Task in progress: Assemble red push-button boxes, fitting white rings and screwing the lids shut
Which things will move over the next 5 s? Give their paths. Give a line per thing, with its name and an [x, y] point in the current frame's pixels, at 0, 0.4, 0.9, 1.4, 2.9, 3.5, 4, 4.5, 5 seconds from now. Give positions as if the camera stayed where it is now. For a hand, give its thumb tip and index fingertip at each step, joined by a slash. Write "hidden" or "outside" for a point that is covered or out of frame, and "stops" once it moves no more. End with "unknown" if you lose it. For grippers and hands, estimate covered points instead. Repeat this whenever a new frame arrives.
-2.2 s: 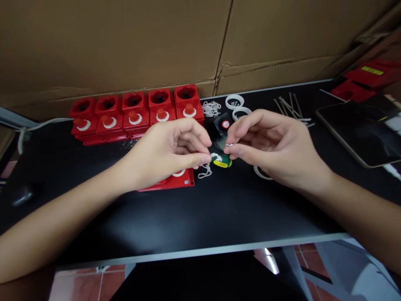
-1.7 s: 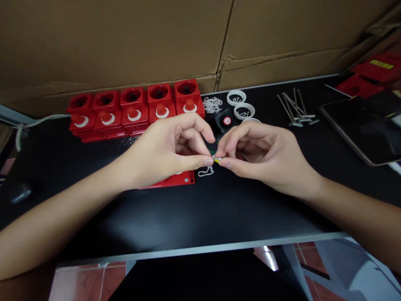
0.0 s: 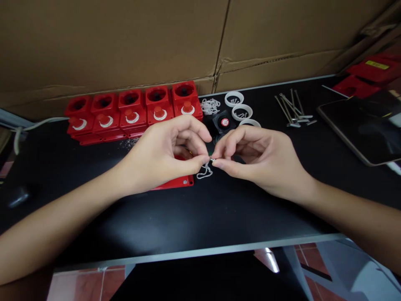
yellow and green screwdriver: [215, 161] [215, 161] [215, 161] hidden hidden [217, 146] [264, 134] [255, 138] [252, 141]
short white cord with loop: [206, 171] [206, 170] [206, 170] [213, 177] hidden [187, 155] [179, 150] stops
small silver screw: [212, 159] [213, 158] [213, 163] [215, 177] hidden [181, 138] [177, 142] stops
left hand: [208, 165]/[208, 147] [209, 163]/[208, 148] [211, 166]/[209, 153] [209, 180]/[217, 178] [213, 181]/[218, 188] [181, 143]/[172, 129] [178, 148]/[166, 133] [178, 148]/[179, 141] [179, 147]/[178, 143]
right hand: [208, 177]/[228, 162] [210, 177]/[232, 160] [210, 178]/[226, 158] [216, 200]/[215, 172] [216, 177]/[212, 165] [234, 143]/[230, 143] [291, 105]/[278, 134] [280, 114]/[275, 134] [278, 114]/[273, 138]

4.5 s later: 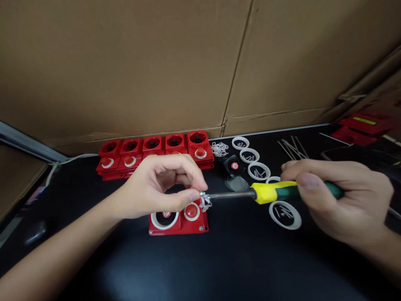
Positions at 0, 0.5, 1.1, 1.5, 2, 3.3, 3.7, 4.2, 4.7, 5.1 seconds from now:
yellow and green screwdriver: [271, 192] [268, 195] [268, 191] [266, 190] [266, 191] [268, 190] [263, 188] [255, 177] [259, 192] [266, 190]
short white cord with loop: [206, 201] [206, 203] [205, 203] [205, 203] [204, 201] [204, 204] [202, 201] [204, 194] [217, 196] [217, 195]
small silver screw: [203, 195] [203, 195] [202, 196] [201, 193] [199, 193] [201, 194] [200, 187] [201, 175] [215, 187] [214, 180]
left hand: [201, 198]/[205, 196] [203, 197]/[203, 196] [203, 199]/[200, 198] [201, 197]/[201, 196] [202, 198]/[197, 197] [211, 206]/[202, 192] [204, 194]/[199, 189] [199, 178]/[200, 176] [214, 189]/[212, 186] [178, 237]/[183, 195]
right hand: [290, 174]/[289, 190] [288, 175]/[288, 194] [288, 171]/[285, 192] [288, 171]/[283, 194] [292, 175]/[285, 191] [293, 178]/[287, 190] [287, 177]/[282, 189] [264, 165]/[274, 189] [262, 200]/[261, 200] [272, 194]/[268, 201]

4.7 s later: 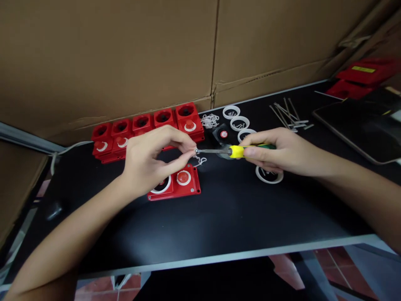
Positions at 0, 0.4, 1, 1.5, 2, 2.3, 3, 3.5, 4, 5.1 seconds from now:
red push-button box with white ring and black disc: [175, 183] [175, 182] [156, 183] [162, 174] [167, 175] [167, 176] [168, 177] [168, 178] stops
yellow and green screwdriver: [241, 152] [247, 149] [236, 152] [234, 173] [234, 175] [234, 174] [233, 176] [232, 176] [231, 179] [232, 179]
short white cord with loop: [200, 159] [204, 160] [200, 162] [201, 172] [201, 173] [202, 173] [202, 173] [202, 174] stops
small silver screw: [197, 151] [200, 147] [197, 148] [196, 181] [196, 181] [197, 181] [196, 182] [197, 182] [197, 185] [197, 187]
left hand: [197, 153]/[195, 150] [173, 200]/[173, 166] [159, 198]/[153, 163] [165, 192]/[161, 164] [168, 193]/[164, 164] [169, 195]/[166, 165] [169, 196]/[166, 165] stops
right hand: [240, 156]/[245, 161] [249, 150]/[251, 162] [235, 159]/[240, 162] [233, 179]/[233, 174] [235, 179]/[234, 174] [236, 180]/[233, 174] [235, 181]/[231, 175] [232, 184]/[233, 176] [232, 190]/[231, 174] [233, 186]/[227, 172]

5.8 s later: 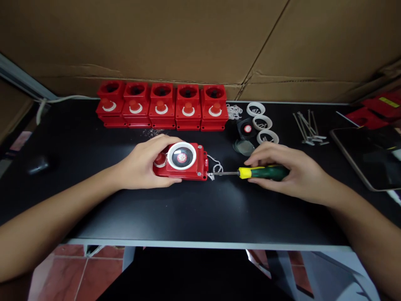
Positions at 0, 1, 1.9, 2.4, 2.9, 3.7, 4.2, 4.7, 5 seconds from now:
short white cord with loop: [216, 168] [215, 169] [214, 171] [215, 172] [214, 173] [214, 174] stops
right hand: [249, 178]/[246, 167] [249, 177]/[249, 161] [250, 176]/[246, 159] [248, 178]/[247, 166] [251, 175]/[242, 163] [249, 177]/[241, 162] [246, 182]/[242, 167] stops

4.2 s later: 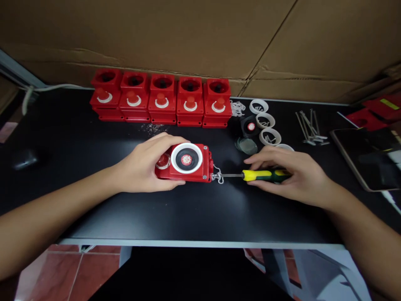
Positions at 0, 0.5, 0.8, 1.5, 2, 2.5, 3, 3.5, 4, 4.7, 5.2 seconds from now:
right hand: [249, 181]/[246, 166] [253, 181]/[243, 168] [248, 183]/[244, 168] [250, 180]/[241, 163] [249, 184]/[245, 169] [247, 186]/[239, 165] [248, 186]/[241, 170] [245, 188]/[240, 170] [249, 180]/[239, 164] [244, 187]/[239, 166] [243, 187]/[235, 168]

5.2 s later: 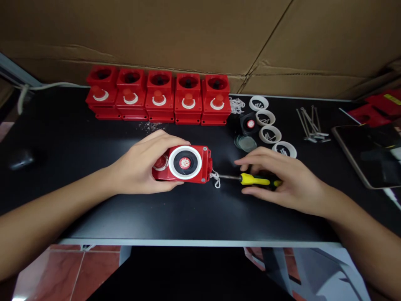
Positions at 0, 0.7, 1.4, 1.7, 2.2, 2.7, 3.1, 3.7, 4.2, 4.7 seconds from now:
red push-button box with white ring and black disc: [184, 164] [185, 169] [181, 164] [181, 164] [180, 162] [180, 168] [180, 165] [177, 160] [178, 161] [183, 172]
yellow and green screwdriver: [251, 180] [253, 183] [250, 181] [251, 182] [250, 180] [252, 184] [253, 178] [253, 175] [245, 174] [242, 174]
left hand: [183, 179]/[192, 150] [186, 182]/[197, 155] [181, 181]/[191, 150] [179, 180]/[190, 150] [180, 178]/[189, 148] [178, 182]/[192, 150] [178, 179]/[192, 148] [178, 176]/[185, 144] [178, 179]/[182, 146] [182, 189]/[193, 159]
right hand: [242, 186]/[234, 167] [245, 191]/[232, 168] [248, 186]/[231, 171] [245, 194]/[235, 178] [250, 186]/[248, 189] [252, 201]/[250, 184] [253, 184]/[251, 183] [256, 182]/[253, 174] [223, 182]/[221, 172] [211, 187]/[217, 182]

